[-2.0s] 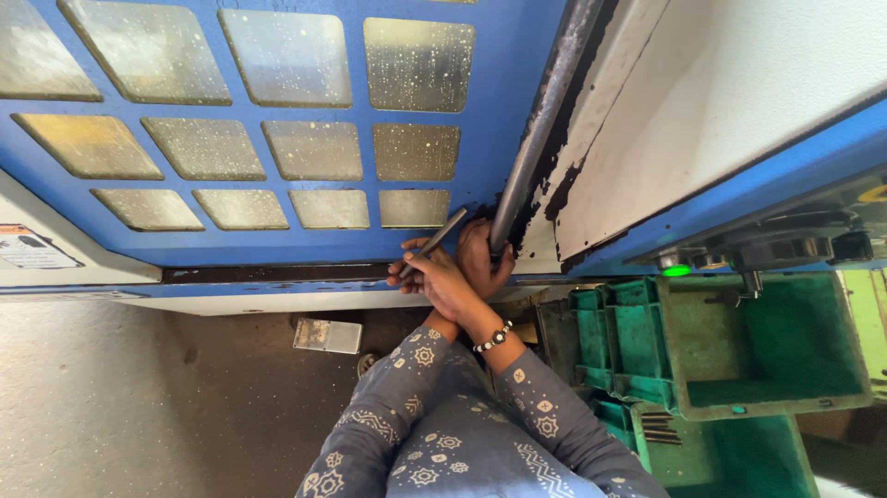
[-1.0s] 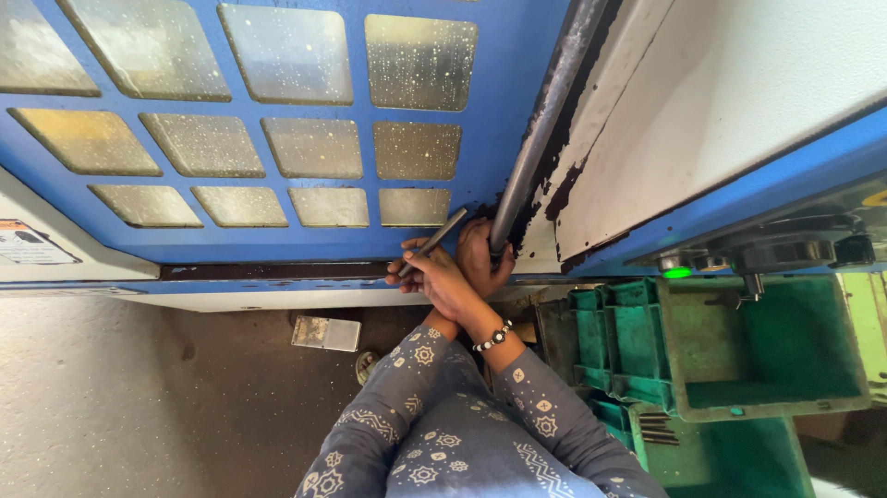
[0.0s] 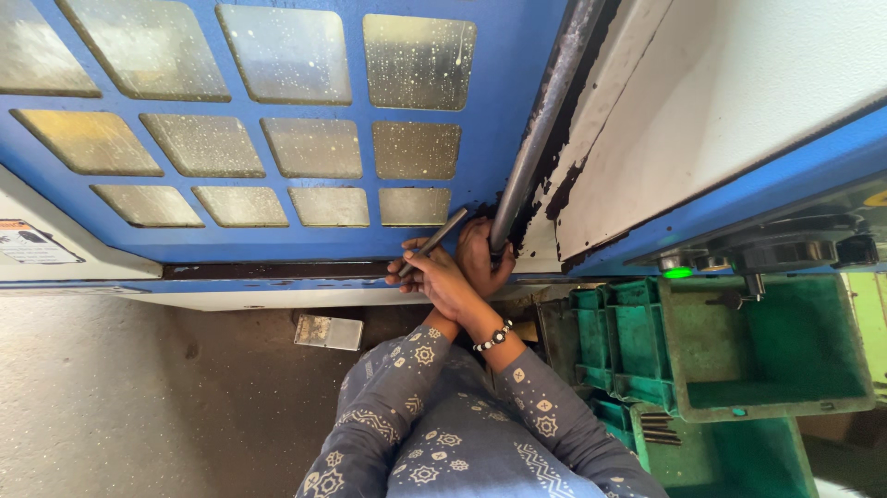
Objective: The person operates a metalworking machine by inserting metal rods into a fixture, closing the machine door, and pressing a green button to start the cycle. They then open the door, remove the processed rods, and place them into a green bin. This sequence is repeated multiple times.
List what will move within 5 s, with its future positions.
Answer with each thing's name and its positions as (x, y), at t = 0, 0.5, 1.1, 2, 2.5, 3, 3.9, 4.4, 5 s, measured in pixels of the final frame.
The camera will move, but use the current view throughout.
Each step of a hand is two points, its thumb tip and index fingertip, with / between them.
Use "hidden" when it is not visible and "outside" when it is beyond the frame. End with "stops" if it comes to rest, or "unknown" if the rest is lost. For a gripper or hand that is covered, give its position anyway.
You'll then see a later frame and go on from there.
metal rod: (435, 241) (436, 241) (421, 241) (417, 252) (412, 247) (414, 242) (414, 230) stops
right hand: (409, 251)/(406, 246) (410, 251)/(405, 247) (403, 260)/(399, 250) (399, 262)/(387, 253) (397, 259)/(386, 250) (397, 254)/(388, 246) (393, 239)/(390, 229) (397, 238)/(393, 234) (401, 243)/(395, 242)

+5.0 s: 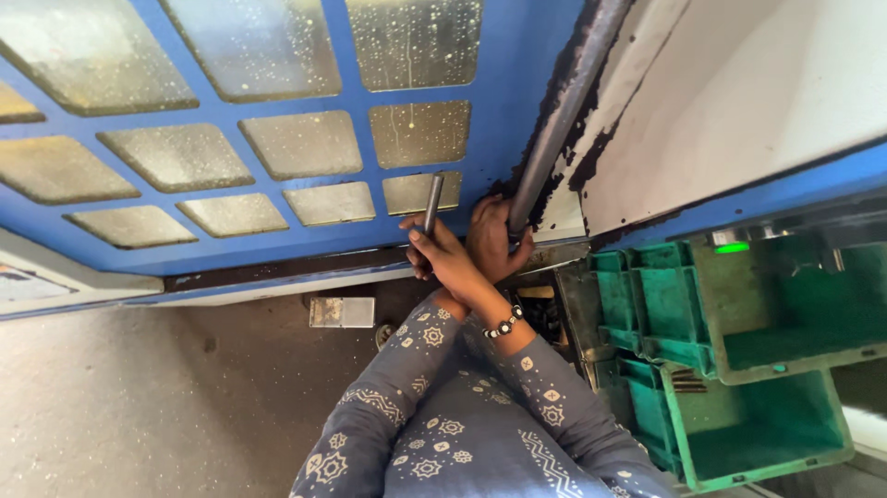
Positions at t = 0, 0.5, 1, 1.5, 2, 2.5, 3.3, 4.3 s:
metal rod: (430, 221) (433, 221) (433, 218) (436, 220) (431, 222) (427, 227) (427, 244) (415, 227)
right hand: (412, 232)/(405, 230) (416, 232)/(410, 225) (414, 232)/(407, 228) (420, 229)/(411, 225) (417, 236)/(409, 229) (420, 238)/(408, 235) (419, 254)/(407, 248) (422, 210)/(398, 233)

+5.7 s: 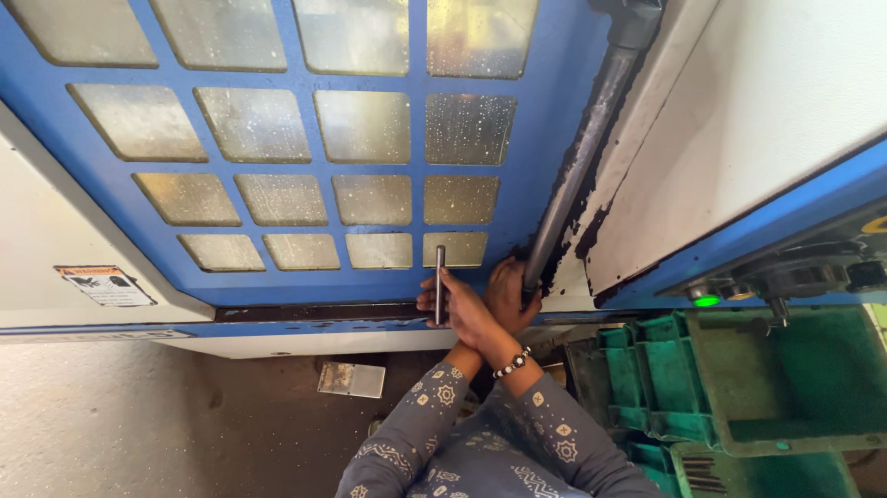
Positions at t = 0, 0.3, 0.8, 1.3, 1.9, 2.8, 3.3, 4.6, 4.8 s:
right hand: (442, 272)/(427, 286) (432, 284)/(422, 277) (429, 297)/(423, 285) (430, 292)/(424, 278) (429, 291)/(422, 279) (432, 288)/(425, 274) (436, 285)/(429, 274) (446, 283)/(437, 275) (447, 285)/(436, 278)

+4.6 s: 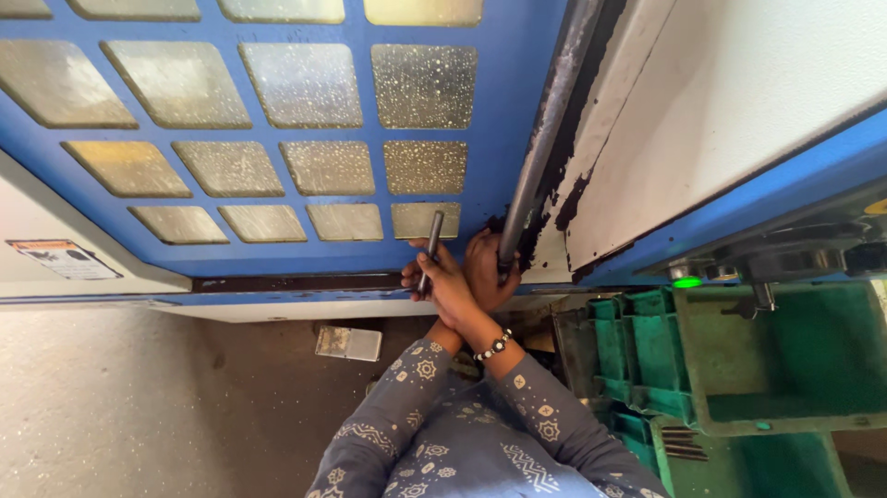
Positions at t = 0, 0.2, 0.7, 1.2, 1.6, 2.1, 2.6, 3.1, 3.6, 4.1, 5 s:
blue sliding machine door with windows: (265, 134) (265, 134) (265, 134) (265, 134) (265, 134) (266, 137) (144, 141) (171, 135) (98, 142) (72, 127) (80, 132)
metal rod: (430, 252) (430, 256) (433, 261) (432, 265) (423, 256) (413, 246) (357, 310) (416, 332) (383, 232) (300, 179) (305, 137)
metal rod: hidden hidden hidden hidden hidden hidden hidden hidden hidden (305, 135) (341, 149)
left hand: (514, 264)/(505, 240) (516, 263)/(505, 241) (514, 267)/(502, 246) (516, 264)/(505, 243) (524, 275)/(516, 243) (523, 278)/(516, 243) (438, 281)/(427, 243) (372, 272)/(358, 244) (269, 272)/(259, 258) (204, 274)/(193, 258) (207, 273)/(196, 257)
right hand: (421, 255)/(413, 246) (421, 257)/(411, 249) (430, 263)/(415, 263) (426, 264)/(410, 266) (417, 251)/(409, 254) (406, 254)/(410, 238) (374, 331)/(371, 306) (447, 339)/(445, 326) (402, 201)/(394, 209) (321, 132)/(314, 131) (319, 125)/(337, 137)

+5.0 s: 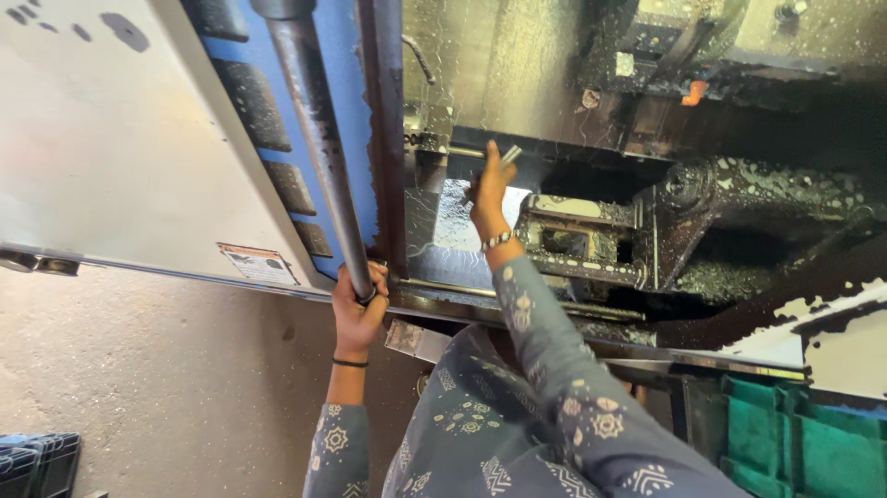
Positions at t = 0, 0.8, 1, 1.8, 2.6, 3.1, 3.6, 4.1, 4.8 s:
blue sliding machine door with windows: (298, 138) (291, 117) (310, 210) (499, 257) (603, 336) (629, 320) stops
metal rod: (464, 151) (446, 148) (446, 148) hidden hidden hidden hidden hidden hidden
metal rod: (496, 169) (566, 300) (694, 392) outside outside outside hidden hidden hidden
left hand: (379, 295)/(374, 279) (340, 278)/(350, 263) (336, 263)/(337, 250) (529, 296)/(515, 260) (645, 340)/(655, 294) (655, 439)/(642, 408) (563, 496)/(566, 477) outside outside
right hand: (486, 143)/(490, 153) (578, 277)/(558, 284) (714, 376)/(684, 375) outside outside outside outside outside outside

